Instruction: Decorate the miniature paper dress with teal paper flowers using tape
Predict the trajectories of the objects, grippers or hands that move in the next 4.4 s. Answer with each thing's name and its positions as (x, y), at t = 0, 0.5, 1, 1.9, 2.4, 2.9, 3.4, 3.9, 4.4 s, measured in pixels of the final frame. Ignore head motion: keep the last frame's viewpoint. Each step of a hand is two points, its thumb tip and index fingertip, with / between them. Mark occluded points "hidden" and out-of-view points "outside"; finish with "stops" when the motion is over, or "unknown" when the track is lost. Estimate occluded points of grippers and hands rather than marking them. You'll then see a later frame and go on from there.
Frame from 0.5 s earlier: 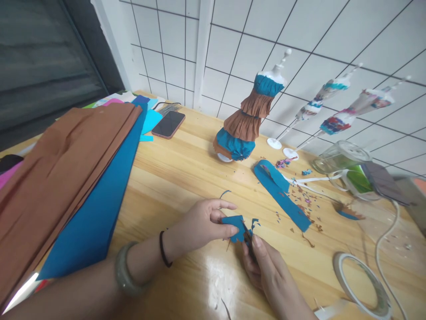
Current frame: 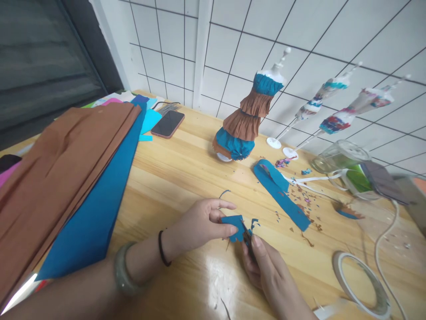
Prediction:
left hand: (239, 230)/(235, 209) (239, 231)/(236, 210) (237, 228)/(234, 208) (234, 222)/(232, 202) (233, 219)/(230, 199) (234, 218)/(230, 197) (234, 217)/(231, 197) (236, 217)/(234, 201) (234, 226)/(234, 203)

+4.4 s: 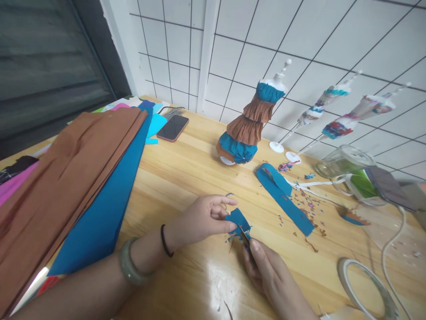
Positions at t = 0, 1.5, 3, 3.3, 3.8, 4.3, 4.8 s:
small teal paper piece: (238, 221) (240, 228) (240, 227) (240, 227) (239, 229) (238, 232) (238, 233)
left hand: (238, 228)/(237, 205) (240, 235)/(243, 212) (238, 233)/(241, 211) (238, 233)/(241, 211) (239, 235)/(240, 213) (242, 241)/(243, 216) (244, 245)/(245, 221)
right hand: (248, 241)/(248, 263) (249, 239)/(247, 264) (249, 241)/(247, 265) (249, 240)/(248, 264) (250, 240)/(244, 258) (250, 239)/(247, 261) (250, 241)/(239, 256)

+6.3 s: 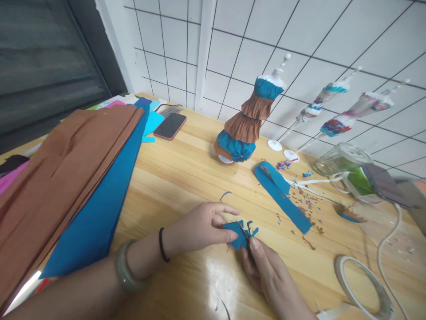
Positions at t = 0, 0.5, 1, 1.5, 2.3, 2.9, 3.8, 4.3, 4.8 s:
right hand: (248, 238)/(248, 262) (247, 239)/(248, 259) (248, 238)/(251, 263) (247, 238)/(250, 264) (250, 237)/(251, 265) (250, 237)/(246, 261) (251, 239)/(251, 264) (251, 241)/(243, 255) (251, 242)/(242, 252)

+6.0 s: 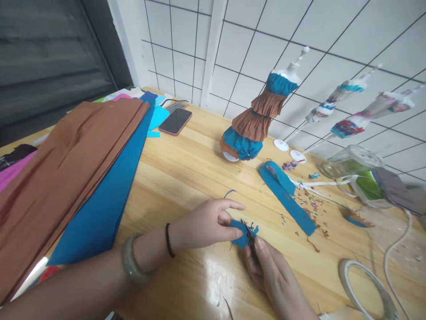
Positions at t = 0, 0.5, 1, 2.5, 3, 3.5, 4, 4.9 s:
left hand: (243, 235)/(245, 211) (243, 236)/(246, 212) (243, 234)/(245, 212) (241, 232)/(244, 210) (241, 230)/(243, 209) (241, 228)/(242, 207) (240, 226)/(241, 205) (242, 232)/(243, 204)

